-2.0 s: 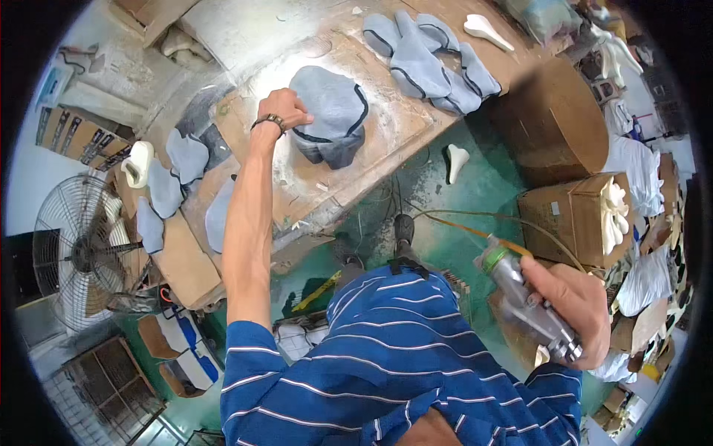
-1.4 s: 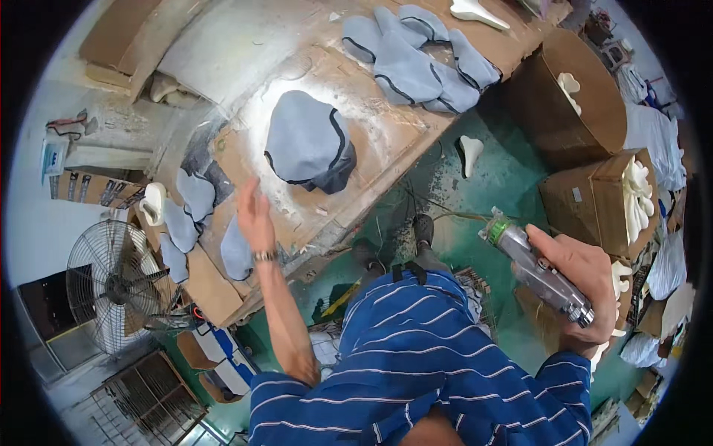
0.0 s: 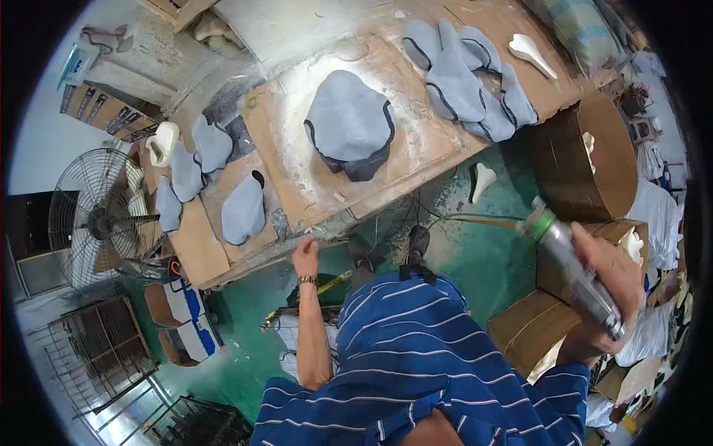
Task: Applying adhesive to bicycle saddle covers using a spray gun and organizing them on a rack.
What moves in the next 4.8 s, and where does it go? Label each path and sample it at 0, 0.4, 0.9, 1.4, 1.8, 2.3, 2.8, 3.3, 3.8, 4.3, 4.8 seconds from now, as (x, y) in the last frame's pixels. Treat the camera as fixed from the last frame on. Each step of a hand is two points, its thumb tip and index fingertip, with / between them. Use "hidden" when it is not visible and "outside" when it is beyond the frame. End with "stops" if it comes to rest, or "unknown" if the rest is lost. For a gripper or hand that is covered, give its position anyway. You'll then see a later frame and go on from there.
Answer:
metal spray gun with green collar: (572, 268) (579, 267) (557, 282) (491, 283) (466, 278) (479, 257) (491, 232) (495, 295) (404, 321) (326, 408) (401, 419)
gray saddle cover with black trim: (349, 117) (349, 117) (352, 109) (201, 150) (214, 230) (198, 228) (216, 236) stops
gray saddle cover with black trim: hidden hidden hidden (345, 117) (345, 117) (345, 117) (345, 117) (345, 117) (345, 117) (345, 117) (360, 116)
left hand: (316, 243)/(314, 238) (326, 160)/(316, 144) (330, 129)/(325, 124) (172, 184)/(166, 176) (204, 264)/(200, 256) (167, 244)/(164, 238) (206, 273)/(197, 268) (270, 281)/(264, 275) (296, 264)/(294, 256) (286, 215)/(284, 207) (342, 129)/(333, 120)
right hand: (564, 330)/(573, 233) (592, 321)/(580, 230) (566, 337)/(559, 252) (496, 321)/(494, 239) (472, 319)/(458, 234) (485, 286)/(471, 212) (489, 272)/(490, 192) (499, 339)/(495, 246) (384, 354)/(412, 259) (342, 417)/(308, 375) (405, 430)/(406, 398)

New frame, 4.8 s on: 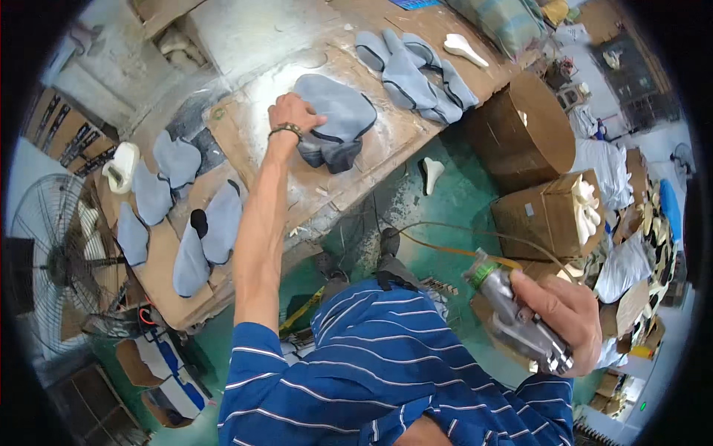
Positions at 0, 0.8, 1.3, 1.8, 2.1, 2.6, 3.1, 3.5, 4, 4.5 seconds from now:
metal spray gun with green collar: (516, 312) (583, 191) (572, 126) (542, 103) (560, 129) (568, 152) (549, 159) (509, 159) (314, 62) (170, 124)
gray saddle cover with black trim: (336, 107) (334, 106) (334, 106) (334, 106) (334, 106) (334, 106) (320, 76) (223, 115) (193, 328) (242, 396)
left hand: (322, 120)/(311, 114) (279, 151)/(268, 136) (296, 301)/(296, 298) (310, 303)/(312, 305) (309, 283)/(307, 282) (301, 156)/(293, 145) (328, 92)/(322, 93) (182, 129)/(172, 125) (171, 364)/(163, 362) (259, 442)/(249, 443)
right hand: (516, 333)/(519, 273) (567, 232)/(564, 186) (574, 158)/(547, 128) (542, 139)/(520, 94) (562, 157)/(536, 115) (573, 187)/(546, 138) (561, 174)/(542, 142) (516, 183)/(493, 144) (325, 81)/(312, 45) (175, 139)/(174, 107)

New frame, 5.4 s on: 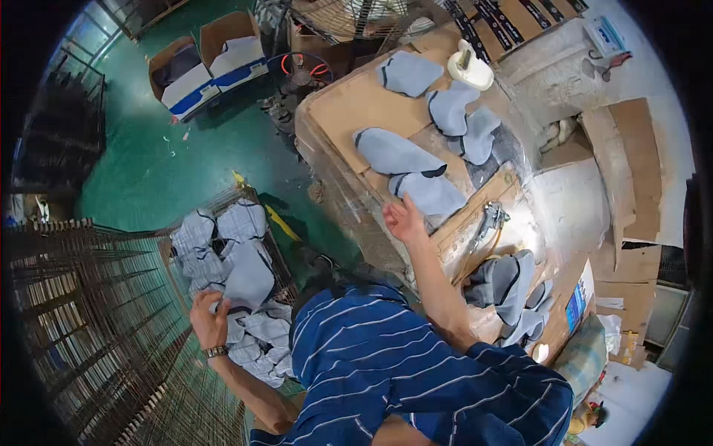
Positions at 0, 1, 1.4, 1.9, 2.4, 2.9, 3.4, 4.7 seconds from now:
gray saddle cover with black trim: (396, 153) (396, 153) (396, 153) (402, 138) (209, 176) (178, 259) (198, 264) hidden
gray saddle cover with black trim: (432, 195) (432, 195) (432, 195) (437, 154) (214, 124) (159, 232) (182, 242) hidden
gray saddle cover with black trim: (247, 277) (211, 289) (223, 278) (214, 253) (211, 265) (186, 297) (198, 295) hidden
left hand: (227, 303)/(218, 299) (216, 312)/(212, 312) (213, 297)/(211, 298) (201, 274)/(201, 278) (208, 286)/(207, 289) (200, 308)/(196, 310) (216, 300)/(215, 304) (403, 119)/(396, 118)
right hand: (403, 191)/(392, 204) (440, 145)/(429, 145) (420, 153)/(416, 169) (423, 161)/(423, 164) (222, 154)/(226, 146) (174, 245)/(178, 240) (262, 228)/(265, 226) (464, 168)/(456, 173)

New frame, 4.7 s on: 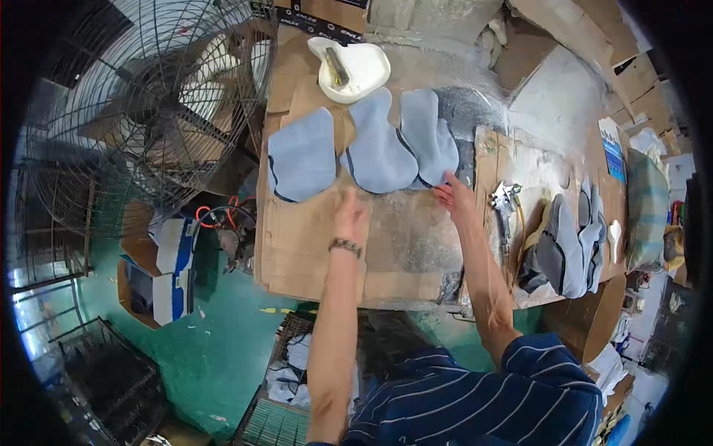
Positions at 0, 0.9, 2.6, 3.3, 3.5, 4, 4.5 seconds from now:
gray saddle cover with black trim: (302, 155) (299, 156) (300, 220) (300, 221) (299, 221) (259, 333) (321, 437)
gray saddle cover with black trim: (379, 145) (360, 144) (350, 217) (349, 218) (348, 220) (243, 358) (287, 437)
gray saddle cover with black trim: (428, 138) (408, 147) (408, 225) (408, 225) (408, 225) (359, 264) (273, 383)
white foam saddle: (351, 70) (351, 70) (375, 70) (339, 58) stops
left hand: (354, 192)/(345, 188) (333, 169)/(321, 174) (338, 254)/(328, 261) (337, 255)/(326, 256) (336, 253)/(324, 252) (295, 340)/(283, 326) (323, 425)/(321, 420)
right hand: (451, 172)/(447, 180) (428, 179)/(431, 181) (400, 72)/(408, 80) (434, 193)/(439, 200) (435, 256)/(434, 263) (387, 280)/(388, 274) (278, 385)/(278, 378)

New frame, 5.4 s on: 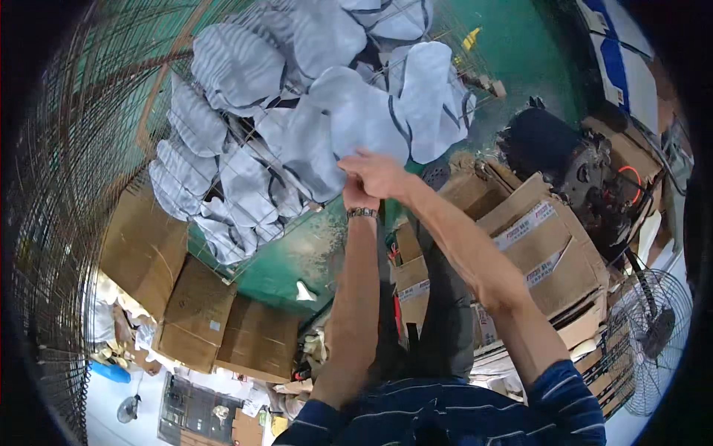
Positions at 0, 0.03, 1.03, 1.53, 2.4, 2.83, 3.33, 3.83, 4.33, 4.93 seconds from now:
gray saddle cover with black trim: (360, 115) (359, 115) (366, 116) (396, 176) hidden hidden hidden hidden hidden hidden
gray saddle cover with black trim: hidden hidden hidden hidden hidden (369, 407) (369, 407) (369, 407) (354, 440) (300, 410)
gray saddle cover with black trim: hidden hidden hidden hidden hidden (342, 401) (342, 401) (345, 405) (330, 440) (304, 412)
gray saddle cover with black trim: hidden hidden hidden hidden hidden (335, 403) (335, 403) (334, 405) (311, 432) (273, 397)
left hand: (348, 169)/(354, 158) (349, 168)/(356, 157) (324, 223)/(348, 204) (271, 269)/(371, 225) outside outside (357, 403)/(354, 388) (363, 401)/(361, 396) (355, 439)/(354, 433) (312, 415)/(308, 408)
right hand: (358, 184)/(345, 168) (360, 183)/(347, 168) (353, 168)/(350, 162) (401, 225)/(397, 209) (343, 347)/(345, 344) (269, 342)/(267, 339) (313, 388)/(314, 381) (326, 405)/(326, 401) (302, 434)/(301, 427) (281, 405)/(282, 394)

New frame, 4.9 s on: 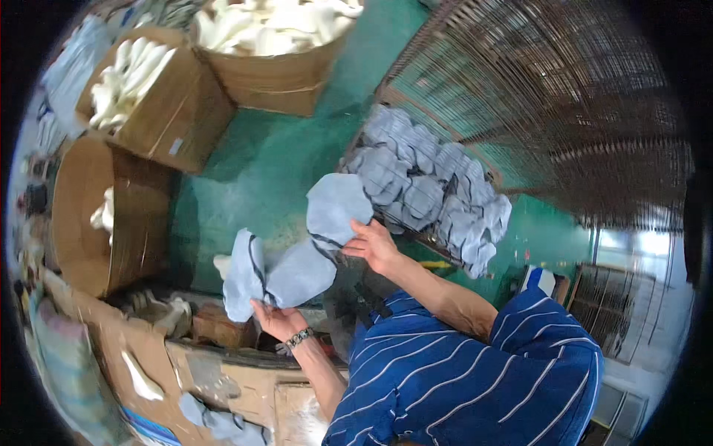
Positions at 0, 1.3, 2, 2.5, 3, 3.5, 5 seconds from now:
gray saddle cover with black trim: (243, 275) (362, 121) hidden hidden hidden hidden (373, 117)
gray saddle cover with black trim: (299, 274) (401, 144) hidden hidden hidden hidden (401, 133)
gray saddle cover with black trim: (339, 209) (441, 170) stops
gray saddle cover with black trim: (193, 409) (193, 409) (193, 409) (193, 409) outside (158, 431) (364, 147)
gray saddle cover with black trim: (223, 425) (223, 425) (223, 425) (223, 425) outside (146, 426) (387, 152)
gray saddle cover with black trim: (252, 435) (252, 435) (252, 435) (252, 435) outside (134, 394) (408, 181)
left hand: (250, 301)/(259, 286) (356, 144)/(361, 154) (255, 321)/(258, 313) (236, 440)/(243, 426) (225, 438)/(236, 444) (185, 428)/(183, 429) (353, 187)/(356, 195)
right hand: (353, 222)/(354, 220) (374, 162)/(366, 146) (364, 215)/(362, 212) (206, 377)/(209, 375) (187, 421)/(186, 416) (162, 368)/(162, 353) (375, 198)/(370, 187)

